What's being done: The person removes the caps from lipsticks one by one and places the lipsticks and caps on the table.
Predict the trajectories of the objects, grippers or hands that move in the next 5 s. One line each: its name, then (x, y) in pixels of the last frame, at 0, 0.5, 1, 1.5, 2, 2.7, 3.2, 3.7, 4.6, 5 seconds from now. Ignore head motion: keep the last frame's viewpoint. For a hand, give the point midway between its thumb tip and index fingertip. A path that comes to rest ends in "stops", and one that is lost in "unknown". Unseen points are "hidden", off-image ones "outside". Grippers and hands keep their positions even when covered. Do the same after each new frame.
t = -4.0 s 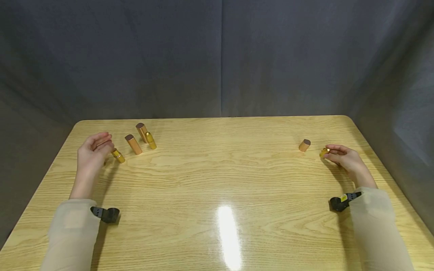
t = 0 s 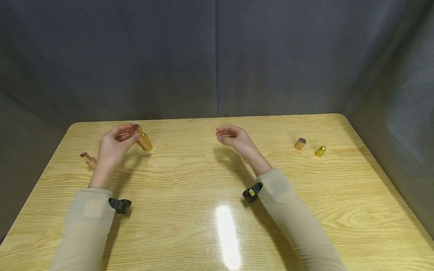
rose-gold lipstick: (142, 142) (159, 145) (172, 150) (183, 152) (186, 153) (187, 156) (192, 153) (193, 151) (196, 148) (193, 146)
rose-gold lipstick cap: (138, 133) (154, 136) (170, 138) (183, 141) (188, 141) (191, 146) (194, 141) (198, 139) (202, 137) (216, 125)
left hand: (142, 130) (158, 132) (174, 133) (185, 137) (189, 136) (193, 140) (195, 146) (198, 146) (200, 145) (197, 147)
right hand: (219, 134) (213, 134) (208, 136) (205, 137) (198, 139) (195, 143) (198, 138) (200, 137) (206, 134) (218, 124)

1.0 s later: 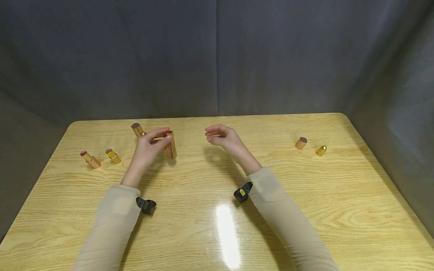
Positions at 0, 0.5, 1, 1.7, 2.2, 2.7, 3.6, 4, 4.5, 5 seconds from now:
rose-gold lipstick: (172, 149) (183, 151) (186, 152) (187, 156) (192, 152) (194, 151) (197, 148) (194, 146) (188, 144) (172, 143)
rose-gold lipstick cap: (170, 137) (183, 140) (188, 140) (191, 145) (195, 140) (198, 138) (203, 136) (217, 124) (225, 126) (235, 128)
left hand: (174, 132) (185, 136) (190, 135) (194, 140) (196, 146) (198, 145) (201, 144) (197, 146) (192, 145) (179, 141)
right hand: (209, 135) (205, 136) (198, 138) (195, 142) (199, 137) (200, 136) (206, 133) (219, 123) (225, 124) (235, 126)

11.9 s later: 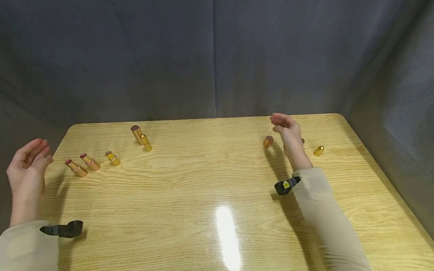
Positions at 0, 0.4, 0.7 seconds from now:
left hand: (58, 147) (82, 134) (115, 131)
right hand: (270, 122) (258, 119) (246, 121)

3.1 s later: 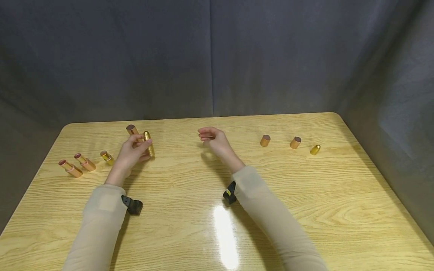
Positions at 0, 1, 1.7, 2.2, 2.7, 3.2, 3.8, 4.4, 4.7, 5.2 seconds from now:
gold lipstick: (150, 149) (168, 151) (178, 149) (183, 147) (189, 143) (191, 143) (190, 142) (192, 143) stops
gold bullet-shaped lipstick cap: (147, 136) (170, 139) (183, 140) (190, 137) (194, 134) (196, 133) (196, 133) stops
left hand: (154, 137) (174, 144) (183, 148) (186, 147) (191, 144) (193, 144) stops
right hand: (203, 137) (183, 140) (186, 139) (192, 136) (195, 133) (198, 134) stops

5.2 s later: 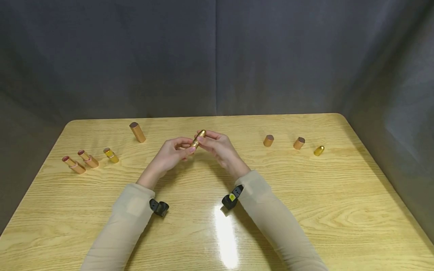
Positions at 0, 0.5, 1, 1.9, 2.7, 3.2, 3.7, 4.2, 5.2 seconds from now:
gold lipstick: (195, 145) (195, 147) (191, 146) (170, 147) (154, 150) (141, 154) (133, 160) (126, 165) (113, 166)
gold bullet-shaped lipstick cap: (201, 135) (208, 131) (214, 132) (225, 132) (240, 140) (251, 144) (261, 147) (271, 150) (278, 152)
left hand: (198, 145) (198, 148) (194, 147) (175, 148) (161, 150) (149, 153) (141, 159) (135, 162) (123, 164)
right hand: (201, 135) (208, 131) (215, 130) (225, 131) (239, 139) (249, 143) (259, 146) (267, 148) (274, 150)

